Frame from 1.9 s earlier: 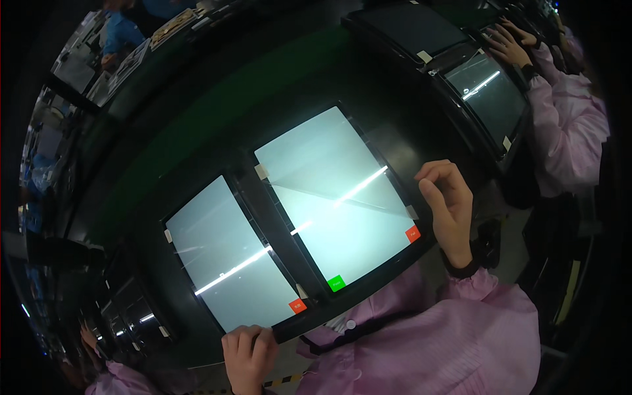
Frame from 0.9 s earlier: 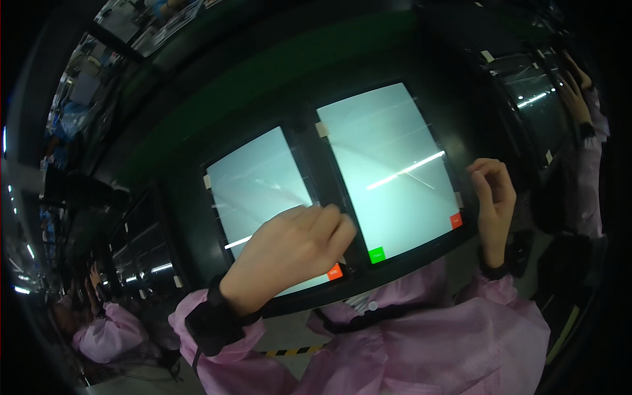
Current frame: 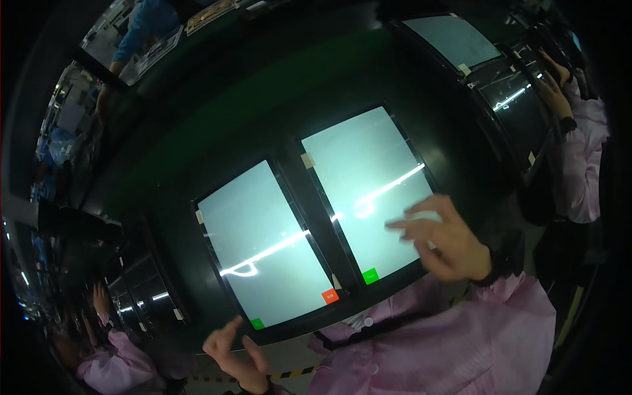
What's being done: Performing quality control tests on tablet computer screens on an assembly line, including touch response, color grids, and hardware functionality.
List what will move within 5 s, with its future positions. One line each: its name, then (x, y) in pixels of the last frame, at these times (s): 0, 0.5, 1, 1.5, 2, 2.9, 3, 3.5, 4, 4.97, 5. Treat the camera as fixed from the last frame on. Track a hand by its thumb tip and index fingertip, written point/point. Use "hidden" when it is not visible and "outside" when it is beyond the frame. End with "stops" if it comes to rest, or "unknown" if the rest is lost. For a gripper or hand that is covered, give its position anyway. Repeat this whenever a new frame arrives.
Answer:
left hand: (247, 339)/(232, 327) (223, 284)/(207, 265) (257, 319)/(209, 298) (230, 279)/(213, 256) (211, 253)/(198, 233) (247, 273)/(235, 252) (263, 289)/(251, 268) (331, 327)/(324, 293) (313, 318)/(308, 286) (255, 218)/(252, 186) (255, 221)/(251, 188)
right hand: (417, 246)/(399, 238) (396, 193)/(377, 170) (411, 185)/(387, 164) (403, 192)/(379, 167) (360, 167)/(338, 150) (388, 191)/(369, 175) (402, 203)/(384, 185) (458, 246)/(438, 221) (461, 233)/(443, 210) (407, 155)/(394, 136) (407, 161)/(394, 141)

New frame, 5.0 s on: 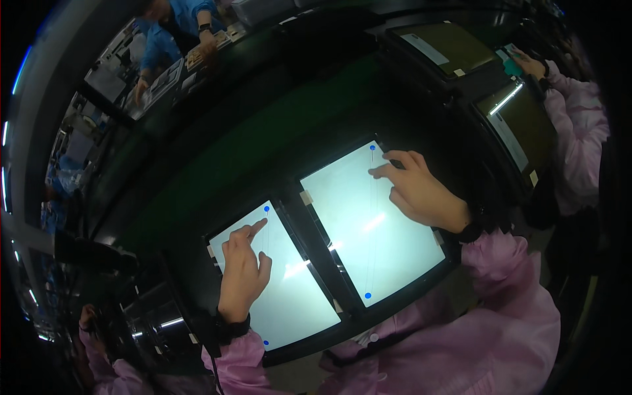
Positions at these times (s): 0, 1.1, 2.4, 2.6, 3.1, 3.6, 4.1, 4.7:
left hand: (259, 255)/(253, 226) (278, 371)/(266, 344) (240, 309)/(224, 291) (240, 305)/(231, 286) (263, 235)/(259, 208) (220, 266)/(210, 249) (252, 327)/(235, 306) (302, 369)/(278, 349)
right hand: (396, 190)/(382, 173) (405, 302)/(380, 289) (398, 223)/(378, 203) (398, 220)/(376, 202) (328, 201)/(310, 182) (395, 161)/(385, 144) (425, 221)/(416, 197) (431, 295)/(426, 267)

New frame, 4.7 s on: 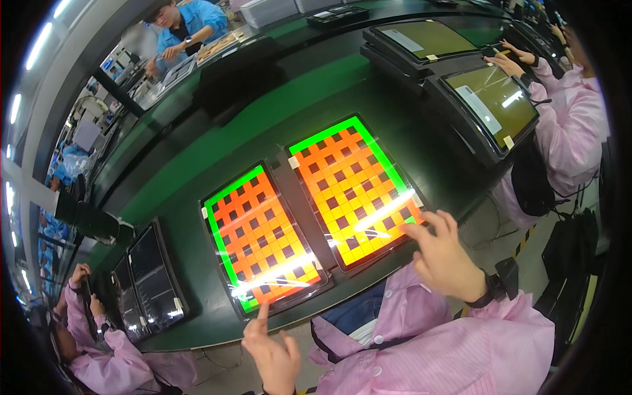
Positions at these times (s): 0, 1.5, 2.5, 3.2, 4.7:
left hand: (285, 336)/(262, 310) (272, 232)/(263, 200) (291, 264)/(281, 229) (259, 304)/(242, 274) (240, 224)/(235, 195)
right hand: (417, 258)/(409, 226) (342, 189)/(331, 166) (357, 223)/(342, 199) (407, 227)/(390, 201) (395, 261)/(369, 239)

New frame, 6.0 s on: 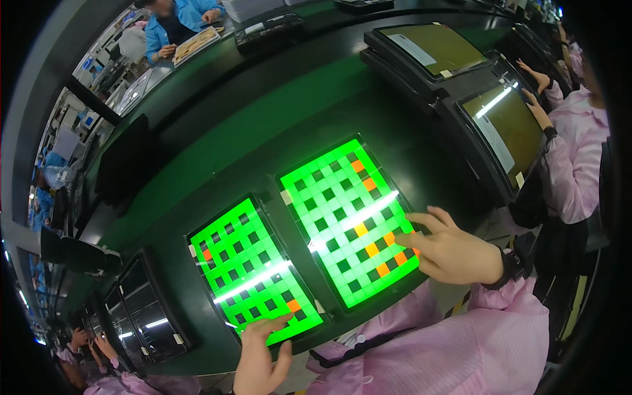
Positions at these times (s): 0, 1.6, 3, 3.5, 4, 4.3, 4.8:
black tray holding two tablets: (295, 252) (295, 252) (235, 266) (145, 297) (128, 305) stops
left hand: (287, 347)/(281, 319) (270, 332)/(256, 309) (161, 348)/(180, 337) (107, 352)/(111, 342) (332, 292)/(336, 274) (443, 261)/(446, 244) (483, 185)/(479, 182)
right hand: (422, 260)/(401, 235) (433, 274)/(413, 256) (335, 204)/(323, 213) (181, 289)/(185, 277) (461, 246)/(461, 236) (525, 208)/(516, 197) (508, 214)/(501, 199)

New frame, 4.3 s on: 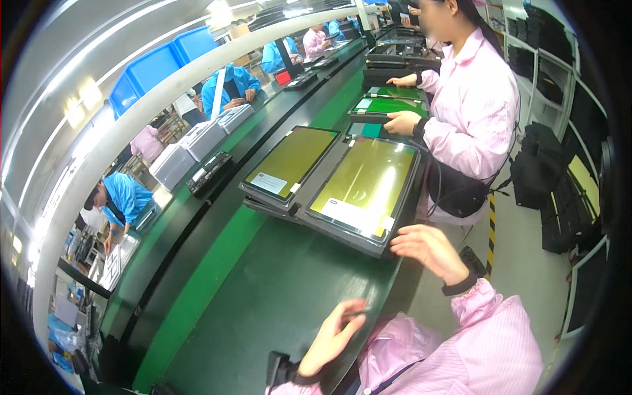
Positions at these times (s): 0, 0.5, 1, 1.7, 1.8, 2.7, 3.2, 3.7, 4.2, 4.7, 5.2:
black tray holding two tablets: (326, 174) (324, 174) (296, 229) (261, 272) (255, 294) (257, 353) stops
left hand: (364, 320)/(364, 306) (363, 247)/(363, 245) (248, 341)/(258, 325) (229, 371)/(223, 359) (219, 385)/(214, 374) (222, 370)/(217, 356) outside outside outside outside outside/(209, 393)
right hand: (418, 230)/(406, 228) (403, 248)/(391, 242) (429, 229)/(384, 243) (343, 225)/(312, 243) (342, 250)/(311, 267) (282, 288)/(265, 283) (317, 319)/(291, 314) (334, 348)/(308, 347) (285, 306)/(264, 301) (289, 295)/(263, 289) (280, 303)/(261, 300)

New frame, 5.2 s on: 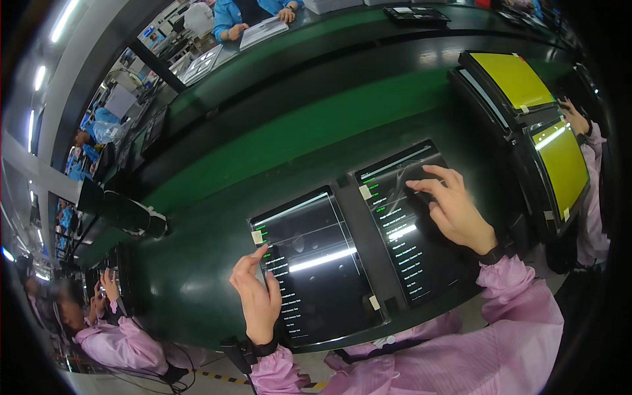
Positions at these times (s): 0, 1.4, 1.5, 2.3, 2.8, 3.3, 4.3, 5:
left hand: (267, 277)/(256, 258) (454, 313)/(464, 299) (452, 312)/(462, 299) (439, 308)/(447, 304) (437, 309)/(446, 305) (444, 308)/(452, 303) (360, 328)/(362, 322) (335, 337)/(335, 331)
right hand: (435, 205)/(418, 186) (587, 189)/(588, 175) (587, 187)/(587, 173) (576, 225)/(573, 200) (564, 147)/(555, 127) (565, 132)/(556, 113) (451, 282)/(451, 267) (443, 282)/(445, 272)

